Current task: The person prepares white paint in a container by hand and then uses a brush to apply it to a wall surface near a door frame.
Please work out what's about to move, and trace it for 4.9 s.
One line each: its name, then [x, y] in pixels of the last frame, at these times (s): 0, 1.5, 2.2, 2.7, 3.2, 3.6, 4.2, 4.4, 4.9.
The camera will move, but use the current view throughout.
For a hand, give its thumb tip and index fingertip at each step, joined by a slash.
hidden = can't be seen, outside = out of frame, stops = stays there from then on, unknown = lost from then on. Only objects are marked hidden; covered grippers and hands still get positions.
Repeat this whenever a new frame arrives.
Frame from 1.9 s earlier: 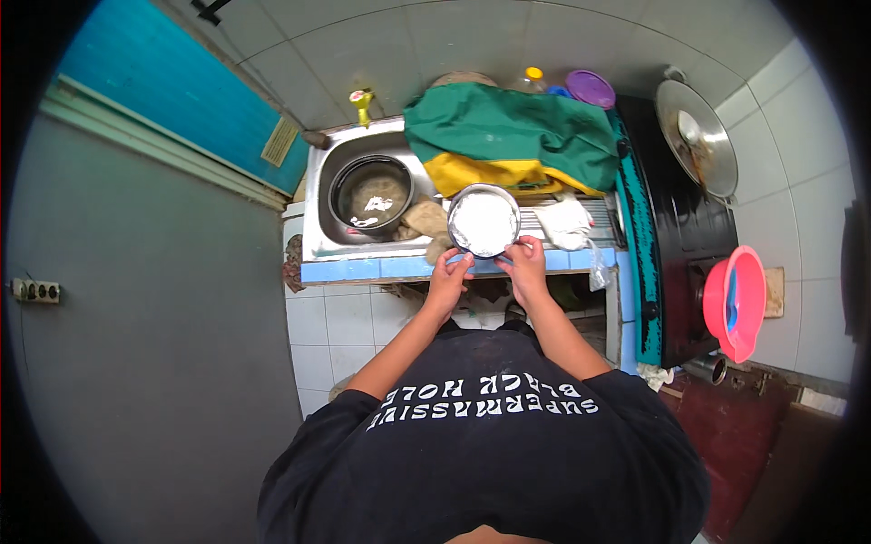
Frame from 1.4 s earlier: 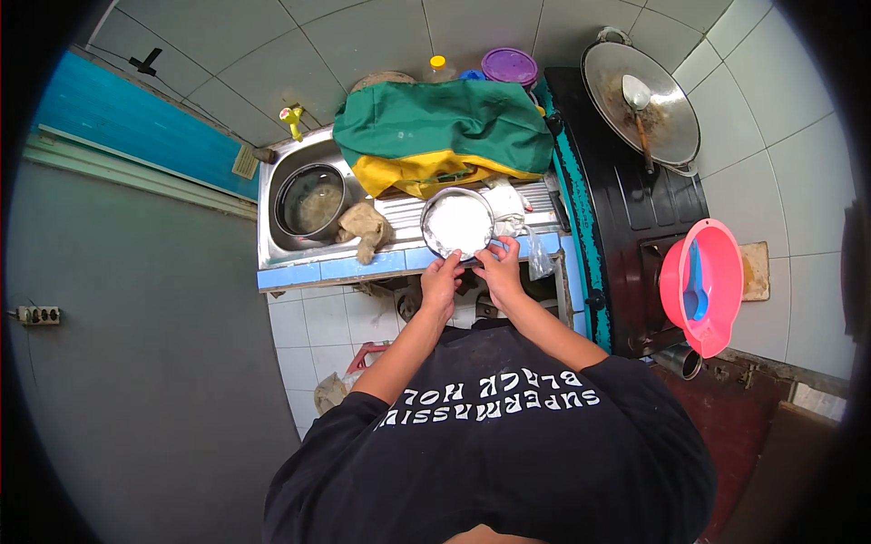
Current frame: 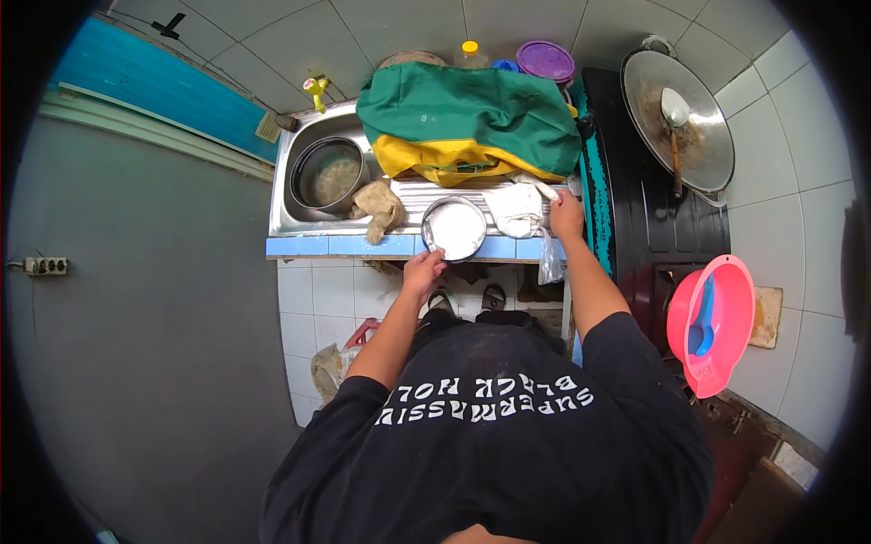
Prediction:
round blue tin of white paint: [453, 228] [458, 207] [464, 206] [459, 208] [426, 209] [407, 242] [367, 259] [365, 264] [361, 317]
paintbrush with red-tipped handle: [546, 190] [486, 200] [483, 194] [477, 201] [426, 202] [376, 239] [332, 254] [338, 282] [342, 344]
left hand: [442, 249]/[441, 253] [436, 213]/[434, 218] [443, 220]/[433, 216] [428, 223]/[416, 213] [388, 217]/[403, 201] [360, 233]/[388, 222] [326, 260]/[342, 248] [321, 273]/[342, 253] [325, 340]/[337, 313]
right hand: [553, 203]/[557, 195] [498, 203]/[500, 188] [482, 188]/[489, 184] [480, 202]/[487, 191] [431, 209]/[434, 192] [379, 246]/[383, 231] [332, 254]/[335, 243] [337, 282]/[340, 272] [340, 341]/[339, 332]

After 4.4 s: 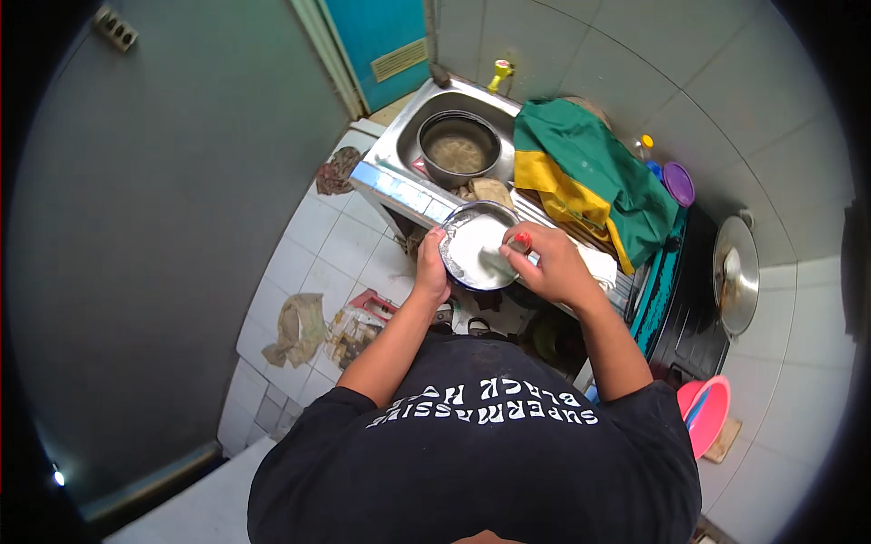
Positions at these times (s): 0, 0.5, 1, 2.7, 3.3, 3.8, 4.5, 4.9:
round blue tin of white paint: [480, 246] [449, 290] [348, 380] [303, 473] [330, 506] [356, 536] outside outside
paintbrush with red-tipped handle: [505, 252] [470, 308] [350, 417] [273, 501] [307, 528] outside outside outside
left hand: [435, 229]/[460, 223] [400, 292]/[423, 273] [315, 401]/[326, 379] [318, 506]/[302, 488] [351, 534]/[333, 519] outside outside outside
right hand: [507, 251]/[512, 244] [473, 304]/[474, 296] [352, 415]/[349, 408] [274, 500]/[270, 498] [304, 530]/[299, 525] outside outside outside

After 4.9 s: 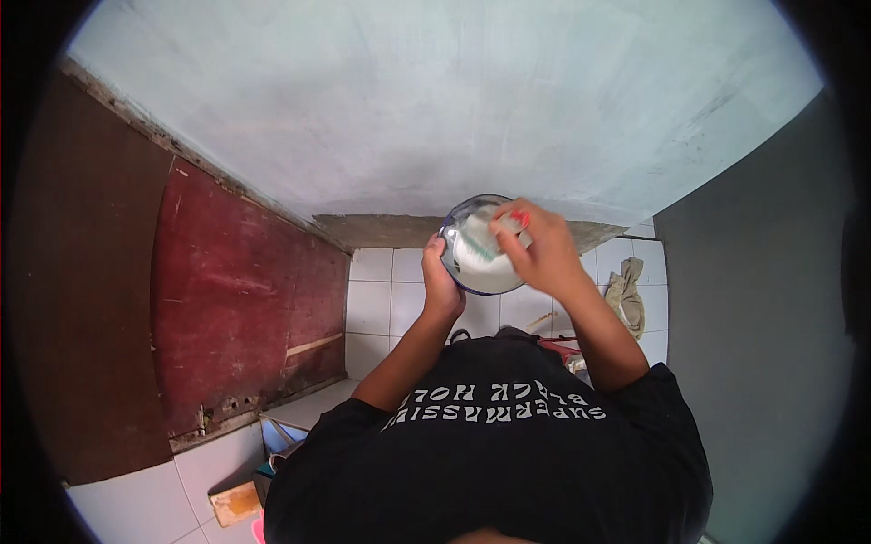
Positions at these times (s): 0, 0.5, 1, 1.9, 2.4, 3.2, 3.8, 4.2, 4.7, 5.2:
round blue tin of white paint: [486, 245] [503, 241] [523, 238] [510, 240] [441, 230] [387, 223] [392, 221] [397, 220] [389, 221] [380, 227]
paintbrush with red-tipped handle: [491, 235] [524, 215] [568, 214] [561, 218] [468, 198] [365, 220] [372, 192] [364, 200] [364, 225] [351, 243]
left hand: [437, 239]/[457, 228] [451, 239]/[468, 232] [474, 238]/[487, 230] [452, 242]/[475, 224] [379, 231]/[408, 213] [340, 212]/[361, 207] [345, 206]/[373, 203] [352, 204]/[374, 203] [343, 209]/[370, 203] [336, 214]/[362, 208]
right hand: [499, 230]/[501, 224] [528, 208]/[530, 203] [573, 209]/[573, 205] [568, 205]/[569, 204] [481, 181]/[480, 184] [375, 241]/[371, 226] [374, 189]/[380, 182] [365, 187]/[372, 184] [369, 238]/[365, 226] [359, 249]/[359, 237]

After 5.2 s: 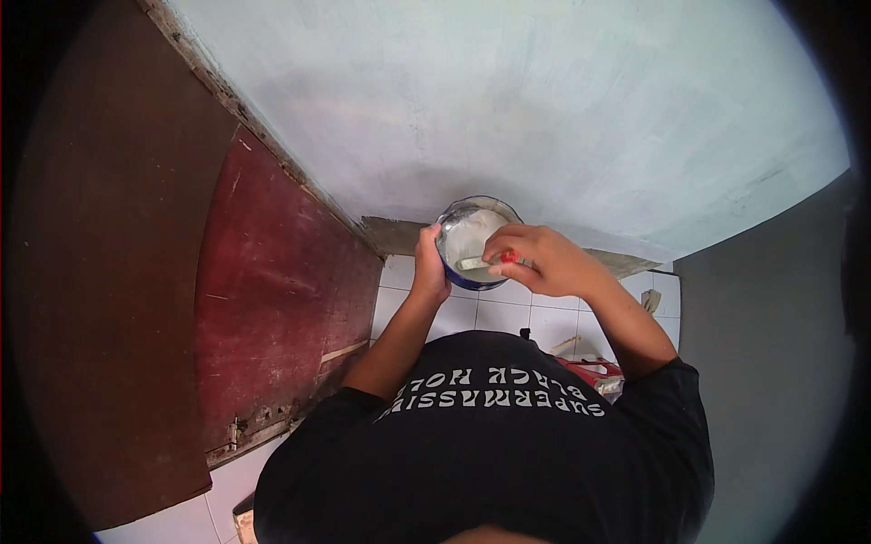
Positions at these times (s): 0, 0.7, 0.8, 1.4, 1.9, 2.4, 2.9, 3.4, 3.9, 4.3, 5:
round blue tin of white paint: [479, 243] [481, 245] [478, 244] [487, 243] [514, 226] [509, 222] [505, 219] [437, 199] [388, 185] [387, 166] [375, 175]
paintbrush with red-tipped handle: [485, 261] [483, 239] [485, 234] [498, 233] [545, 210] [577, 203] [573, 196] [490, 162] [435, 122] outside outside
left hand: [434, 222]/[458, 220] [431, 228]/[455, 226] [428, 228]/[453, 225] [439, 229]/[463, 225] [463, 214]/[482, 210] unknown
right hand: [496, 269]/[492, 256] [491, 248]/[490, 236] [495, 238]/[496, 226] [511, 245]/[508, 234] [561, 216]/[555, 207] [604, 206]/[596, 196] [607, 197]/[597, 190] [537, 163]/[526, 160] [482, 118]/[476, 116] outside outside

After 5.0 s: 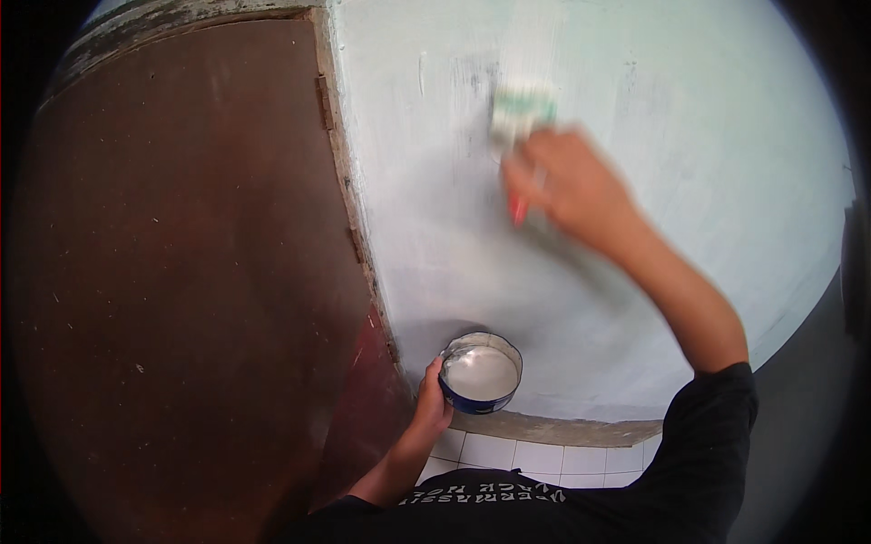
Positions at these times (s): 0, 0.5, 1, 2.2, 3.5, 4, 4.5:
round blue tin of white paint: [485, 376] [475, 378] [465, 383] [447, 396] [425, 396] stops
paintbrush with red-tipped handle: [521, 133] [531, 75] [458, 272] [447, 102] [380, 104] [376, 29] [363, 174]
right hand: [529, 190]/[514, 174] [540, 69]/[547, 62] [462, 303]/[455, 293] [438, 65]/[452, 68] [370, 158]/[357, 150] outside [353, 218]/[342, 212]

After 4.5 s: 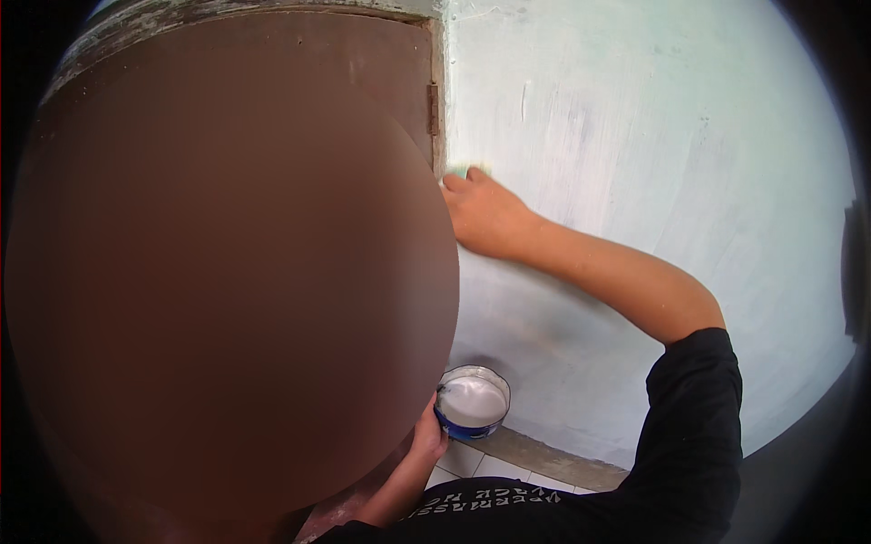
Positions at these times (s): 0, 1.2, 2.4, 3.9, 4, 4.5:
round blue tin of white paint: [474, 401] [488, 411] [504, 412] [547, 433] [538, 431] [523, 418]
paintbrush with red-tipped handle: [461, 178] [587, 121] [697, 138] [719, 173] [751, 121] [619, 314]
left hand: [431, 391]/[448, 388] [452, 394]/[469, 393] [467, 396]/[484, 394] [513, 419]/[526, 415] [505, 419]/[517, 415] [487, 404]/[501, 401]
right hand: [447, 217]/[437, 209] [596, 95]/[597, 93] [697, 171]/[695, 158] [733, 170]/[725, 159] [763, 113]/[760, 109] [619, 344]/[613, 337]

